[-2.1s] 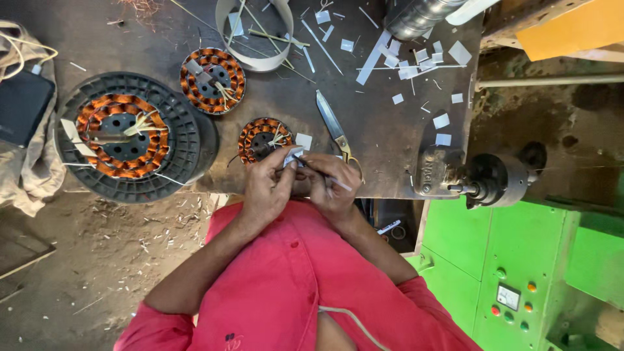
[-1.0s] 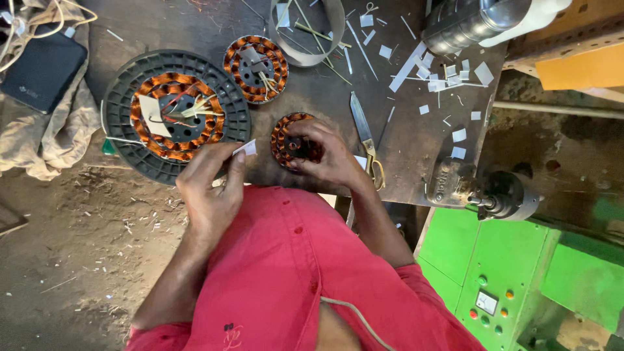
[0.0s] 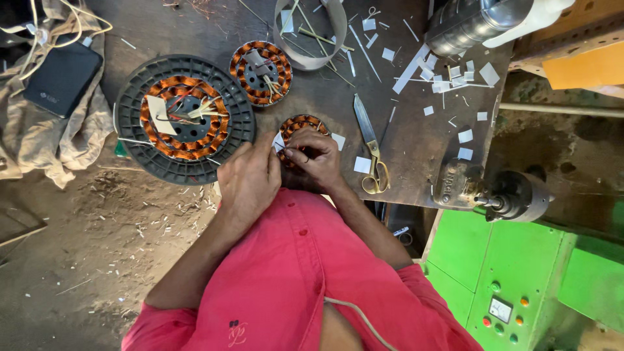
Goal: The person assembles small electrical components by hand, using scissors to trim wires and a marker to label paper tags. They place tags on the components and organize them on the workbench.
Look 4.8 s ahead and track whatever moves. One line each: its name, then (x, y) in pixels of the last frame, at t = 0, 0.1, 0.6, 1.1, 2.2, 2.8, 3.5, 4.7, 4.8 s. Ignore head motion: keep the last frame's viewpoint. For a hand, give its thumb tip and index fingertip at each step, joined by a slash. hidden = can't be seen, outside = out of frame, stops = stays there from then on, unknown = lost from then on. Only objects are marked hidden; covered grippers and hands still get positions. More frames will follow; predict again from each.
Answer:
brass-handled scissors: (371, 145) (371, 145) (371, 145) (363, 150) (343, 180) (328, 170) (326, 168) (328, 161) (330, 159)
small copper-wound stator: (304, 139) (305, 139) (287, 139) (287, 155) (291, 151) (295, 153) (303, 150) stops
left hand: (271, 152)/(272, 130) (271, 151)/(272, 130) (285, 158)/(281, 141) (295, 143)/(292, 126) (305, 144)/(303, 148) (304, 149)/(309, 143) (302, 155)/(311, 148) stops
right hand: (287, 153)/(291, 148) (285, 155)/(288, 150) (292, 149)/(291, 140) (362, 189)/(367, 177) (341, 203)/(342, 187) (326, 200)/(328, 184) (330, 209)/(340, 188) (332, 188)/(345, 179) (334, 183)/(345, 182)

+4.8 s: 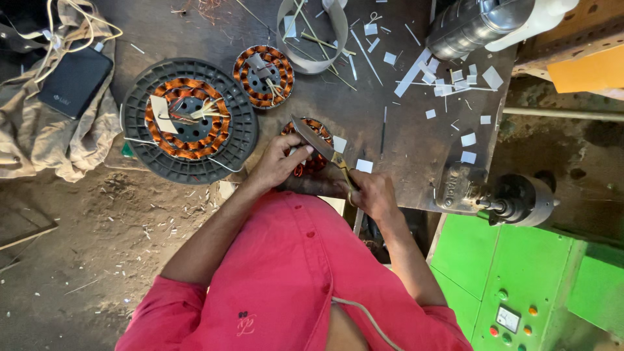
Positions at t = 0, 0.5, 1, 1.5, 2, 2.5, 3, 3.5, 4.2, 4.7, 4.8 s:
brass-handled scissors: (334, 157) (357, 153) (347, 169) (333, 168) (330, 159) (335, 154) (350, 172) (331, 164) stops
left hand: (310, 149)/(315, 146) (295, 158)/(300, 150) (304, 161)/(308, 153) (308, 156)/(315, 147) (305, 155)/(315, 145) (303, 146)/(302, 135) (306, 153)/(309, 146) (305, 156)/(310, 147) (309, 160)/(315, 150) stops
right hand: (339, 180)/(349, 180) (355, 184)/(352, 181) (344, 197)/(346, 189) (332, 207)/(343, 184) (332, 184)/(342, 177) (338, 190)/(339, 173) (346, 203)/(349, 183) (325, 206)/(343, 177) (327, 207)/(337, 177) (331, 187)/(341, 177) (333, 182)/(345, 178)

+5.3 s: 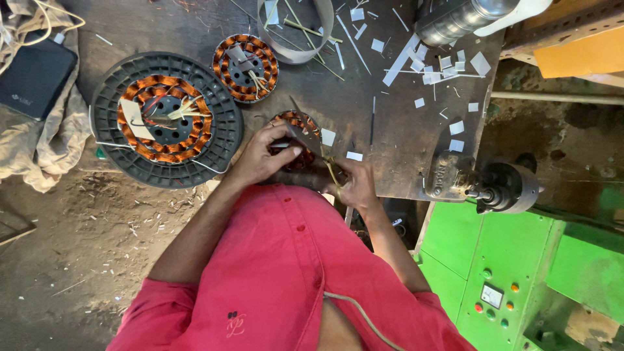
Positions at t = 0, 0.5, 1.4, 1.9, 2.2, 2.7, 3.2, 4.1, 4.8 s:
brass-handled scissors: (324, 156) (334, 169) (313, 156) (318, 153) (340, 143) (355, 133) (352, 135) (356, 135) (342, 134)
small copper-wound stator: (294, 139) (296, 138) (291, 142) (289, 143) (287, 142) (235, 161) (235, 161) (235, 161) (282, 151)
left hand: (296, 152)/(299, 138) (300, 146)/(300, 138) (302, 144)/(293, 137) (298, 143)/(295, 134) (298, 165)/(269, 115) outside outside (268, 339)/(258, 343) (269, 155)/(271, 139)
right hand: (321, 187)/(331, 167) (325, 204)/(337, 180) (313, 181)/(323, 164) (319, 172)/(333, 172) (337, 165)/(339, 158) (345, 156)/(357, 155) (346, 158)/(358, 155) (349, 158)/(363, 154) (309, 145)/(303, 137)

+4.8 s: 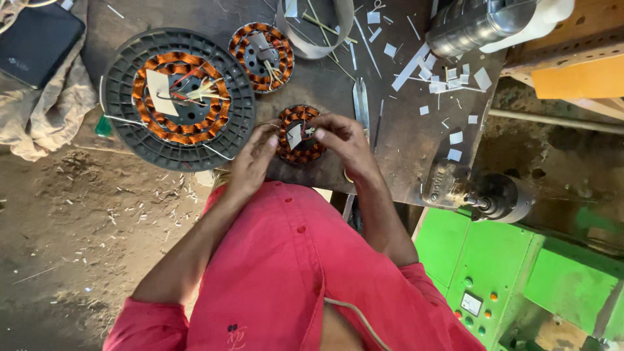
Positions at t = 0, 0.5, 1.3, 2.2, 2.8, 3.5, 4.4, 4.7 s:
small copper-wound stator: (301, 135) (308, 129) (298, 131) (307, 123) (303, 126) (290, 130) (280, 140) (275, 143)
left hand: (277, 141)/(280, 125) (305, 135)/(307, 130) (315, 146)/(316, 140) (313, 154)/(318, 146) (311, 153)/(316, 145) (308, 152)/(313, 145) (305, 155)/(309, 146) (302, 154)/(310, 145)
right hand: (319, 134)/(313, 126) (317, 147)/(315, 139) (325, 143)/(330, 137) (333, 152)/(335, 142) (322, 157)/(323, 149) (326, 147)/(323, 154) (322, 153)/(322, 143) (324, 150)/(320, 144)

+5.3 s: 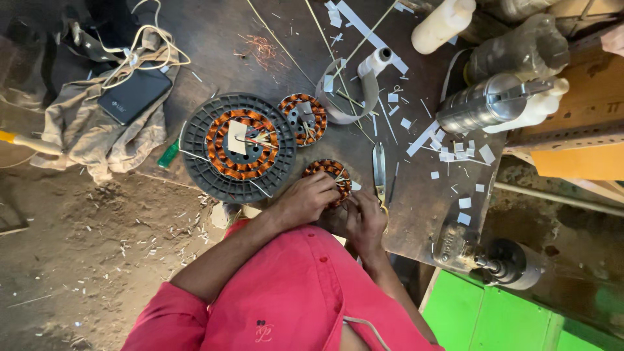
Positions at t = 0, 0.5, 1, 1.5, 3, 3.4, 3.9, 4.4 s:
right hand: (351, 203)/(353, 194) (347, 201)/(346, 199) (344, 205)/(345, 202) (344, 200)/(339, 202) (342, 203)/(342, 205) (345, 207)/(348, 200) (352, 206)/(349, 195) (347, 203)/(345, 196)

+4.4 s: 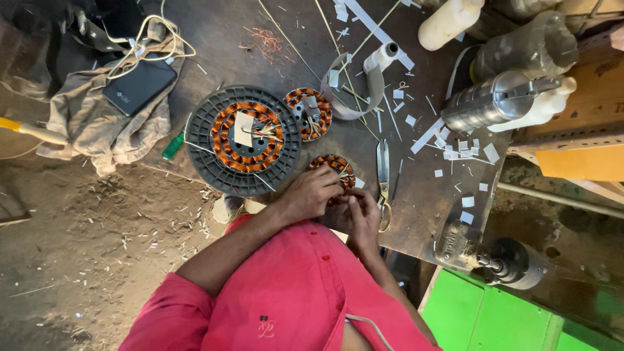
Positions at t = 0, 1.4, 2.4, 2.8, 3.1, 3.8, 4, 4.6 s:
left hand: (331, 196)/(339, 192) (295, 215)/(302, 199) (226, 289)/(226, 287) (227, 288)/(235, 279) (229, 288)/(237, 281) (224, 284)/(231, 281) (225, 283)/(231, 280) (235, 275)/(240, 274)
right hand: (350, 200)/(349, 193) (361, 284)/(363, 288) (340, 306)/(337, 294) (337, 317)/(336, 293) (338, 313)/(336, 291) unknown

